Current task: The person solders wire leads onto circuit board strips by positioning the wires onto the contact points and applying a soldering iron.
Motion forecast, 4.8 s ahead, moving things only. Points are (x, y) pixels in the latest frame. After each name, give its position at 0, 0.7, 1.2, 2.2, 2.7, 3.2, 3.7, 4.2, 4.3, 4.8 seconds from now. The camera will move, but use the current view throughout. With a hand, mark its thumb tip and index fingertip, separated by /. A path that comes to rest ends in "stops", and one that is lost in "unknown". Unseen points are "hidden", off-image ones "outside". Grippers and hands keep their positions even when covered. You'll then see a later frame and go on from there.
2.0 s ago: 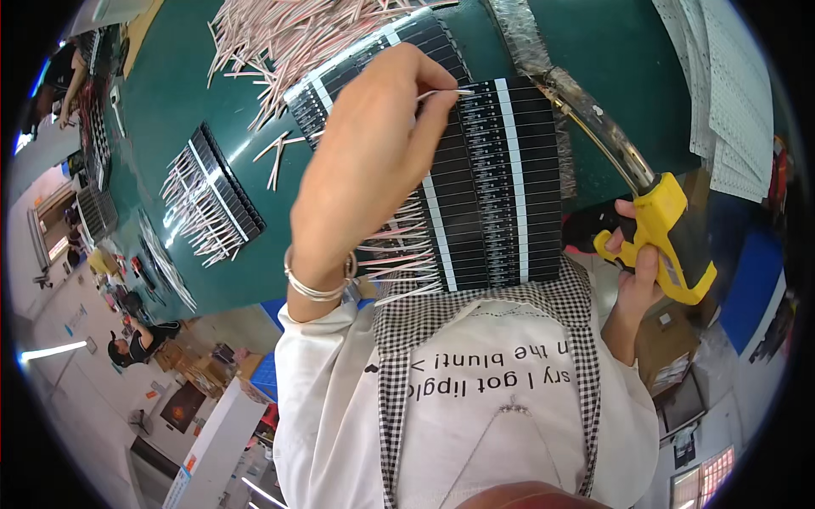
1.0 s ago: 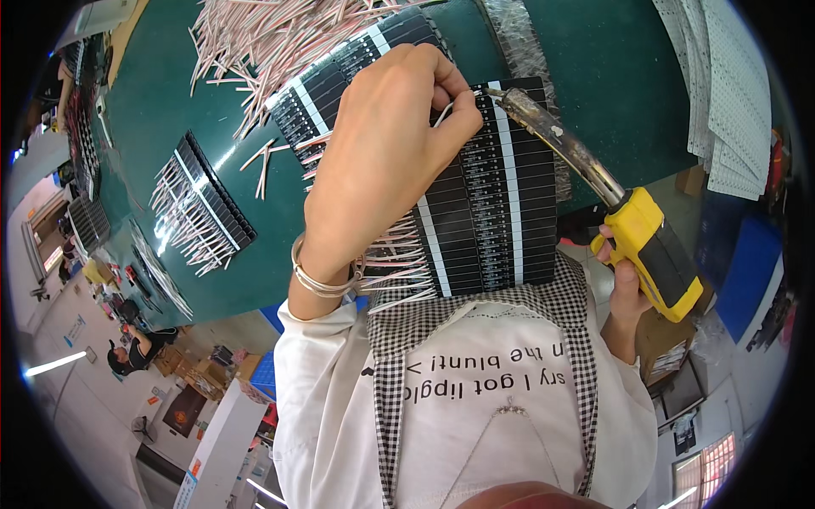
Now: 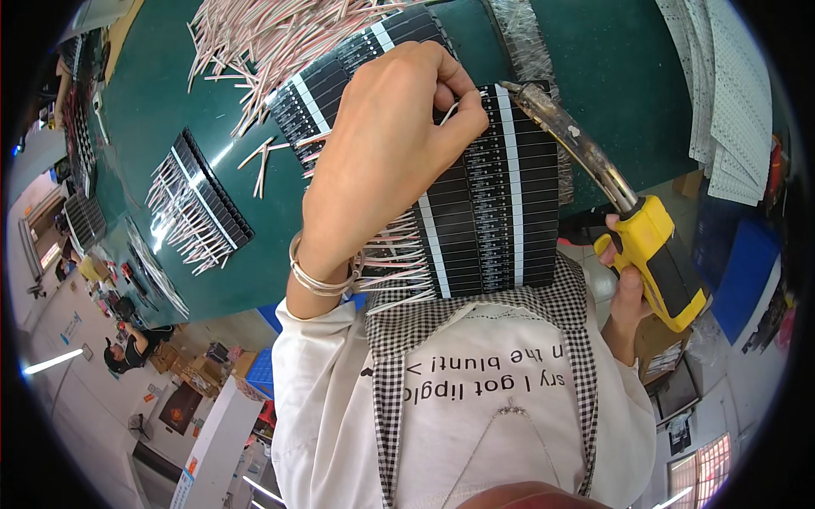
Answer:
yellow soldering gun: (644, 227) (643, 219) (639, 216) (665, 224) (675, 231) (667, 226) (644, 234) (625, 231) (625, 230) (643, 234)
red and white wire lead: (451, 111) (452, 110) (479, 85) stops
red and white wire lead: hidden hidden hidden hidden (401, 127) (439, 106) (455, 104) stops
left hand: (472, 101)/(455, 91) (471, 91)/(451, 85) (477, 89)/(453, 83) (461, 83)/(446, 74) (427, 130)/(444, 99) (425, 111)/(419, 91) (478, 105)/(451, 92) stops
right hand: (601, 269)/(624, 230) (600, 260)/(617, 229) (597, 248)/(615, 231) (641, 265)/(642, 210) (656, 269)/(654, 212) (647, 265)/(641, 213) (626, 279)/(631, 219) (591, 269)/(613, 235) (591, 269)/(613, 235) (606, 271)/(626, 235)

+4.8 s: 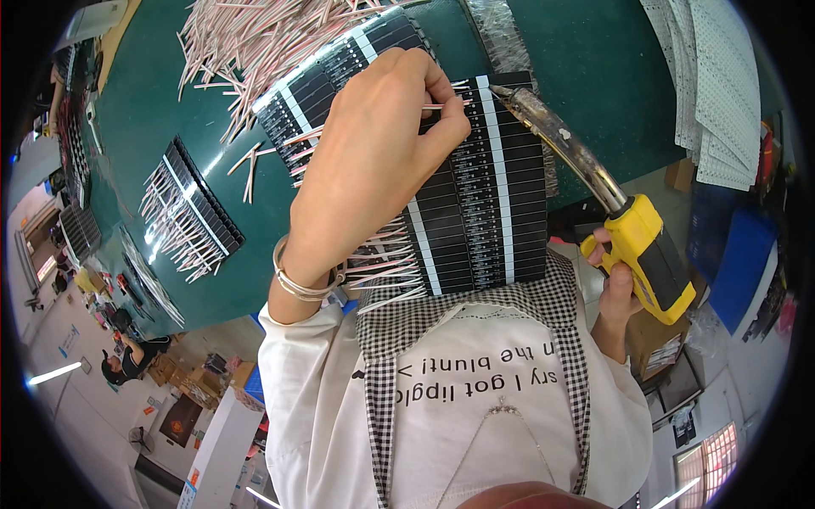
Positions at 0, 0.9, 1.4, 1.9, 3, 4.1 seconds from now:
yellow soldering gun: (633, 227) (619, 218) (634, 219) (647, 211) (651, 214) (640, 230)
red and white wire lead: (432, 107) (434, 100) (432, 100) (440, 90) stops
small bunch of red and white wires: (252, 163) (252, 163) (252, 163) (252, 163) (228, 153) (439, 114)
left hand: (458, 104)/(434, 94) (463, 99)/(440, 92) (457, 98)/(435, 91) (266, 144)/(236, 121) (257, 150)/(252, 145) (458, 112)/(450, 97)
right hand: (597, 265)/(617, 229) (582, 256)/(601, 227) (614, 263)/(622, 210) (622, 253)/(625, 202) (631, 251)/(628, 201) (625, 276)/(626, 215)

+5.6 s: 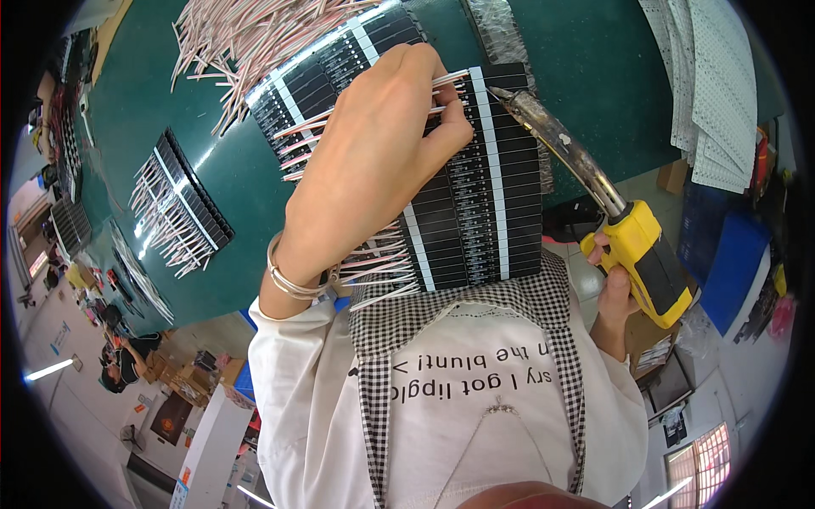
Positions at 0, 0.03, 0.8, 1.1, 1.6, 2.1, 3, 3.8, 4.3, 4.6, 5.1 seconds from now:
yellow soldering gun: (632, 232) (631, 232) (615, 219) (631, 224) (629, 231) (628, 238) (611, 243) (617, 239) (613, 237) (627, 239) (634, 237)
small bunch of red and white wires: (434, 111) (434, 111) (435, 110) (432, 111) (433, 118) (433, 125) (432, 125) (430, 125) (433, 124) (433, 122) (405, 122)
left hand: (457, 106)/(431, 91) (457, 105)/(432, 91) (454, 100)/(429, 90) (454, 101)/(427, 90) (437, 94)/(433, 82) (458, 119)/(439, 107) (450, 120)/(430, 111) (456, 117)/(434, 109) (454, 114)/(433, 110) (455, 115)/(431, 110) (417, 127)/(423, 97)
right hand: (591, 264)/(604, 239) (590, 264)/(604, 238) (578, 257)/(601, 222) (588, 258)/(603, 232) unknown

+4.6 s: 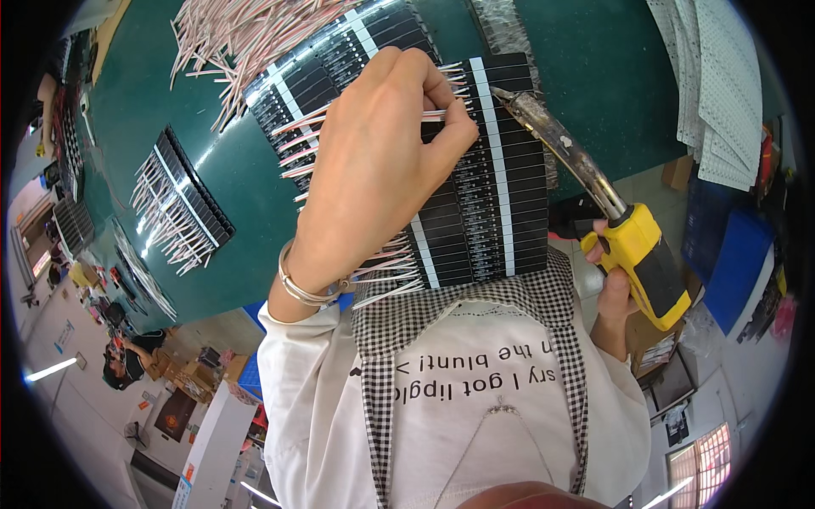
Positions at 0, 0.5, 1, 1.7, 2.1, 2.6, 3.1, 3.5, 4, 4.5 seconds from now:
yellow soldering gun: (632, 235) (639, 233) (638, 232) (619, 226) (609, 226) (625, 229) (613, 222) (626, 229) stops
black circuit board strip panel: (463, 172) (457, 168) (443, 174) (454, 160) stops
small bunch of red and white wires: (432, 116) (401, 114) (272, 127) (400, 118) (405, 120) (407, 121) (410, 121) (409, 122) (400, 124) (398, 136)
left hand: (455, 109)/(430, 104) (415, 121)/(421, 90) (319, 120)/(325, 100) (430, 112)/(406, 110) (426, 113)/(404, 113) unknown
right hand: (588, 263)/(607, 234) (604, 267)/(612, 232) (602, 267)/(618, 226) (584, 265)/(614, 213) (580, 272)/(606, 206) (578, 260)/(608, 219) (580, 267)/(615, 201) (580, 267)/(613, 220) (586, 267)/(613, 218) (596, 267)/(610, 221)

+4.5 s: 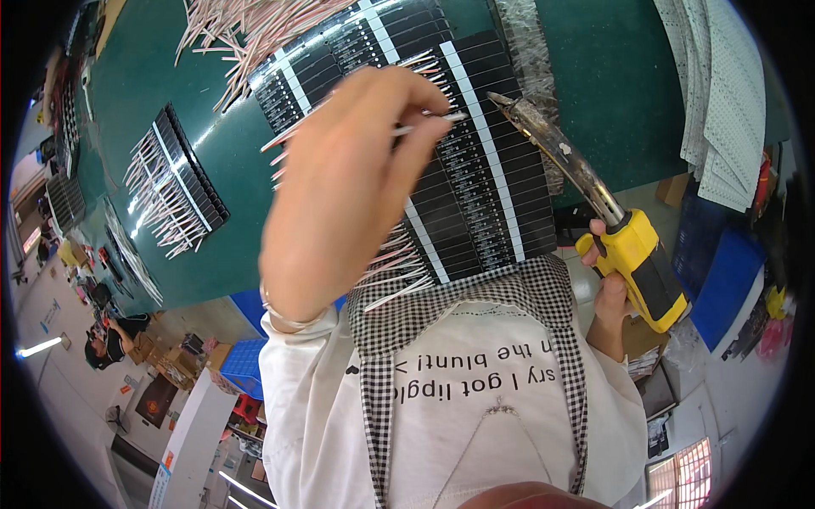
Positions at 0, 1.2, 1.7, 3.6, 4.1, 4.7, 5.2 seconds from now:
yellow soldering gun: (629, 239) (612, 249) (623, 251) (694, 210) (678, 209) (669, 213) (646, 226)
small bunch of red and white wires: (407, 129) (422, 132) (423, 132) (434, 87) stops
handful of red and white wires: hidden hidden hidden outside outside (382, 85) (420, 129)
left hand: (429, 116)/(425, 99) (446, 128)/(429, 122) (445, 135)/(425, 119) outside outside (415, 89)/(412, 78) (447, 133)/(424, 115)
right hand: (592, 275)/(608, 232) (576, 289)/(614, 226) (578, 275)/(608, 236) (662, 231)/(688, 213) (647, 233)/(670, 214) (649, 242)/(675, 214) (609, 263)/(637, 220)

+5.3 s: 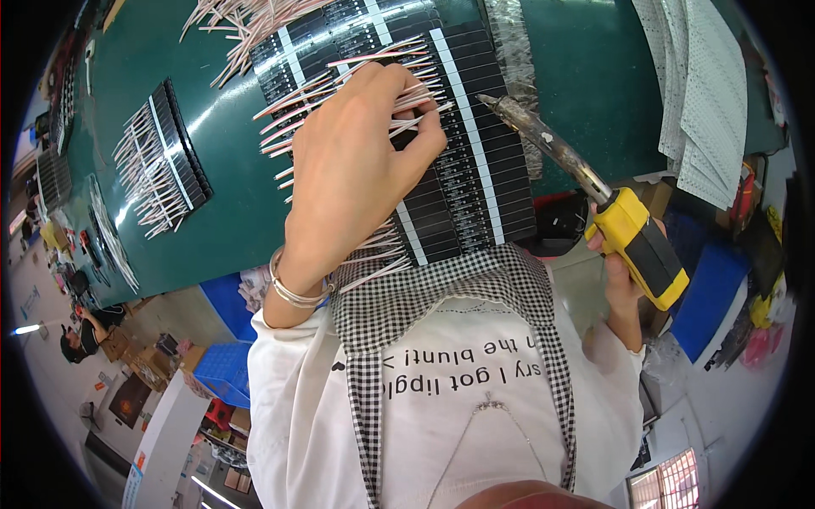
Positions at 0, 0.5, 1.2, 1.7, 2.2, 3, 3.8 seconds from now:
handful of red and white wires: (407, 112) (406, 113) (407, 113) (407, 113) (412, 115) (411, 113) (353, 96)
left hand: (425, 117)/(408, 105) (416, 119)/(402, 108) (417, 119)/(403, 109) (420, 116)/(403, 111) (428, 113)/(409, 106) (421, 111)/(407, 104) (359, 104)/(366, 91)
right hand: (585, 254)/(608, 216) (579, 260)/(602, 218) (588, 276)/(617, 214) (585, 269)/(617, 208) (588, 268)/(621, 210) (596, 265)/(609, 215) (603, 254)/(592, 236)

